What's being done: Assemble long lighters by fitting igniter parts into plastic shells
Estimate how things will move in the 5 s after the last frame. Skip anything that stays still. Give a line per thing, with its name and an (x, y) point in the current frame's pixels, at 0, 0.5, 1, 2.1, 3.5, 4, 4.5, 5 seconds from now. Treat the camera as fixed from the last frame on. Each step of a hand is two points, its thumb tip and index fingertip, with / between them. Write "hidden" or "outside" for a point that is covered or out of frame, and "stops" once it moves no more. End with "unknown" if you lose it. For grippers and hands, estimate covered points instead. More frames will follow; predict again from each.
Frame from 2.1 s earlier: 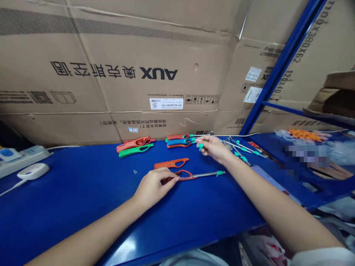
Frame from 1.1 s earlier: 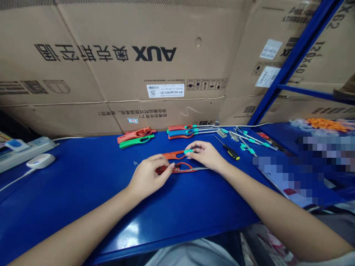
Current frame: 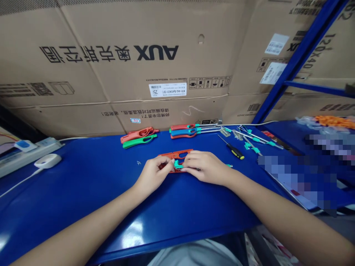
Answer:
green plastic trigger: (178, 166) (181, 166) (185, 165) (184, 168) (183, 167) (181, 168) (185, 171) (185, 171)
left hand: (174, 161)/(173, 171) (179, 166)/(175, 173) (176, 171)/(179, 165) (182, 176)/(183, 169) (179, 167)/(183, 163) (164, 155)/(169, 153) (176, 176)/(180, 169) (171, 175)/(178, 169)
right hand: (184, 170)/(184, 173) (187, 166)/(188, 168) (191, 165)/(191, 167) (193, 171)/(193, 175) (189, 170)/(184, 164) (186, 170)/(182, 167) (230, 139)/(231, 134) (228, 136)/(226, 132)

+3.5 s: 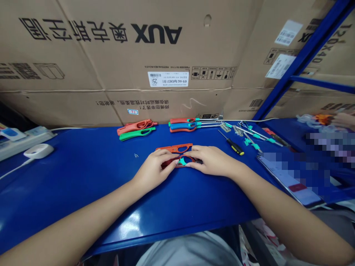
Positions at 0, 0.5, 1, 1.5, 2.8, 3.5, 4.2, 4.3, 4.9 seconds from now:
clear gas tank with white valve: hidden hidden hidden hidden (214, 126) (173, 158) (170, 159) (168, 159) (176, 161)
left hand: (177, 161)/(181, 157) (163, 148)/(168, 146) (175, 170)/(179, 163) (169, 169)/(176, 163) (180, 169)/(184, 159) (179, 163)/(175, 163) (175, 161)/(169, 163) (175, 159)/(168, 162) (177, 158)/(176, 169)
right hand: (187, 165)/(183, 158) (185, 165)/(181, 161) (230, 134)/(232, 130) (228, 131)/(226, 127) (210, 131)/(210, 129) (182, 158)/(178, 155) (182, 158)/(176, 152) (182, 161)/(180, 158) (185, 168)/(188, 167)

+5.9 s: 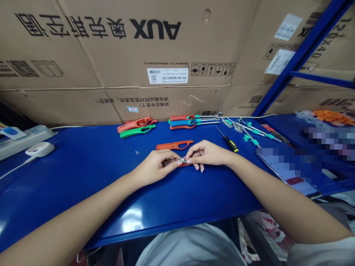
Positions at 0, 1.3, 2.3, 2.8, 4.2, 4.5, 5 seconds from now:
left hand: (181, 164)/(183, 163) (183, 164)/(183, 162) (184, 163)/(186, 165) (181, 161)/(183, 159) (181, 160)/(184, 159) (177, 159)/(179, 157) (175, 159)/(175, 159)
right hand: (187, 164)/(185, 163) (186, 162)/(186, 161) (184, 161)/(187, 162) (186, 160)/(187, 159) (184, 157)/(186, 160) (188, 153)/(187, 155) (190, 153)/(185, 151)

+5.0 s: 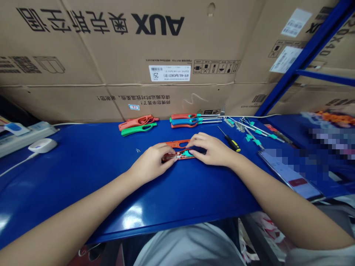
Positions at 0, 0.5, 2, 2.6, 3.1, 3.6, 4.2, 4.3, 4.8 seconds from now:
orange lighter cover shell: (176, 144) (176, 144) (176, 144) (177, 144) (177, 146) (180, 146) (176, 153) (176, 155) (178, 158)
left hand: (176, 158)/(176, 158) (175, 157)/(174, 157) (176, 159)/(188, 158) (172, 150)/(180, 146) (170, 149)/(172, 149) (172, 150)/(175, 141) (173, 161)/(171, 155) (172, 162)/(170, 158) (171, 167)/(172, 159)
right hand: (191, 152)/(186, 150) (191, 163)/(178, 155) (193, 156)/(190, 158) (200, 144)/(187, 142) (195, 148)/(192, 147) (193, 140)/(191, 138) (189, 158)/(185, 148) (189, 159)/(184, 151) (190, 162)/(187, 154)

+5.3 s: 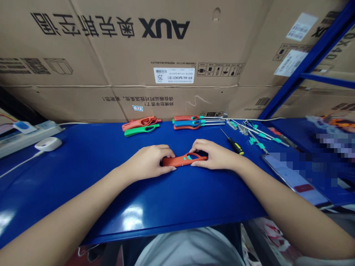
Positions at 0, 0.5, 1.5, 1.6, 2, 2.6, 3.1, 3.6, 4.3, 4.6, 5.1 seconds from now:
orange lighter body with metal tube: (182, 164) (182, 160) (182, 151) (183, 153) (180, 157) (184, 155) (181, 152) (180, 151) (177, 164) (179, 158) (181, 158)
orange lighter cover shell: (181, 160) (182, 157) (182, 148) (183, 151) (179, 155) (183, 154) (181, 151) (178, 149) (177, 162) (178, 157) (180, 157)
green plastic trigger: (189, 157) hidden hidden (191, 150) hidden hidden hidden (182, 150) (182, 163) (184, 157) (186, 156)
green plastic collar: hidden hidden hidden (229, 136) (232, 146) hidden hidden (206, 143) (198, 162) (198, 154) (199, 154)
left hand: (173, 168)/(174, 161) (173, 163)/(174, 159) (176, 156)/(171, 159) (179, 154)/(174, 163) (176, 152)/(181, 161) (179, 161)/(175, 161) (173, 157)/(173, 155) (177, 157)/(168, 163) (180, 172)/(169, 177) (179, 162)/(171, 169) (178, 162)/(179, 157)
right hand: (192, 165)/(190, 157) (192, 160)/(187, 156) (197, 150)/(195, 148) (196, 151)/(191, 145) (189, 159)/(184, 157) (193, 158)/(192, 155) (198, 152)/(196, 143) (204, 146)/(203, 144) (193, 169)/(195, 166) (194, 159)/(194, 157) (197, 156)/(198, 157)

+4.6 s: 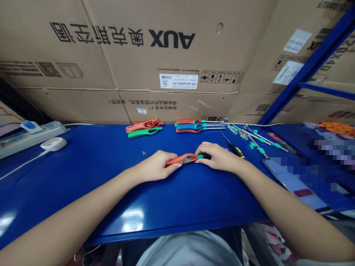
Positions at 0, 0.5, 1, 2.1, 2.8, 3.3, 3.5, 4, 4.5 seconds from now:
orange lighter body with metal tube: (182, 160) (184, 160) (188, 158) (193, 163) (189, 163) (189, 162) (188, 162) (188, 163) (191, 162)
orange lighter cover shell: (181, 159) (182, 159) (187, 156) (193, 161) stops
green plastic trigger: (187, 160) (188, 158) (193, 157) (201, 160) hidden hidden hidden hidden (201, 160)
green plastic collar: (200, 157) (201, 157) (207, 154) hidden hidden hidden hidden hidden hidden
black and yellow screwdriver: (235, 149) (235, 149) hidden (175, 141) (161, 147) (164, 145) (164, 147) (165, 148) (174, 137)
small silver screw: hidden hidden hidden hidden (143, 153) (142, 151) (142, 151) (140, 153) (151, 137)
left hand: (182, 164)/(173, 171) (181, 164)/(182, 159) (178, 162)/(183, 153) (182, 167)/(181, 161) (182, 168)/(182, 164) (182, 167)/(184, 161) (183, 167)/(184, 161) (183, 167)/(184, 161) (184, 168)/(185, 158)
right hand: (196, 161)/(196, 160) (200, 159)/(200, 160) (207, 157)/(208, 156) (173, 140)/(173, 144) (163, 143)/(166, 149) (166, 139)/(173, 147) (167, 141)/(174, 148) (168, 143)/(176, 150) (177, 133)/(179, 136)

